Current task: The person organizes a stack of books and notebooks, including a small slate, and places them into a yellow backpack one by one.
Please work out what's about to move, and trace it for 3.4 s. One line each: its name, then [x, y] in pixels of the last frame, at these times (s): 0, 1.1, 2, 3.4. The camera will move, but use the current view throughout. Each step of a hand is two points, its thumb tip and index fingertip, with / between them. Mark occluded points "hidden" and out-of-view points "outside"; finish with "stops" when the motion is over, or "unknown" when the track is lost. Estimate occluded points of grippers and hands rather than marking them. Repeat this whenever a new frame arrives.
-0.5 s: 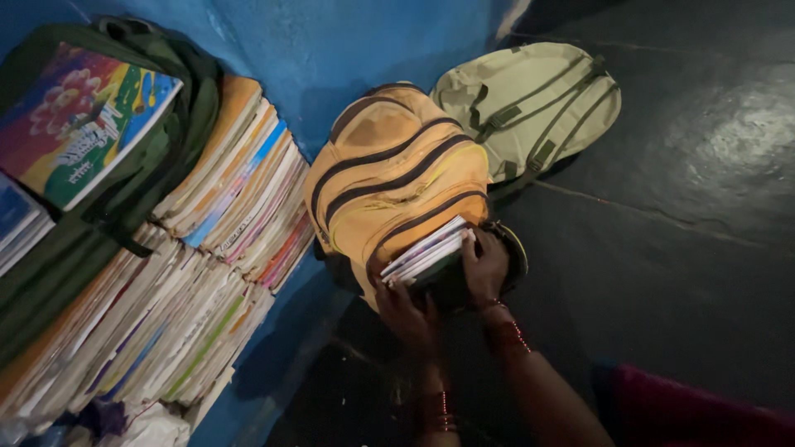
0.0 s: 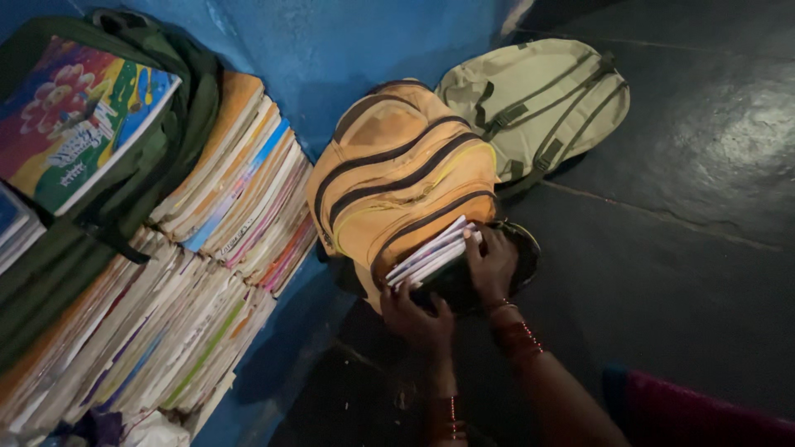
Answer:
left hand: [432, 292]/[403, 279] [429, 288]/[389, 275] [452, 280]/[415, 256] [443, 275]/[414, 257]
right hand: [471, 231]/[475, 225] [474, 222]/[476, 228] [474, 223]/[471, 218] [422, 225]/[430, 213]

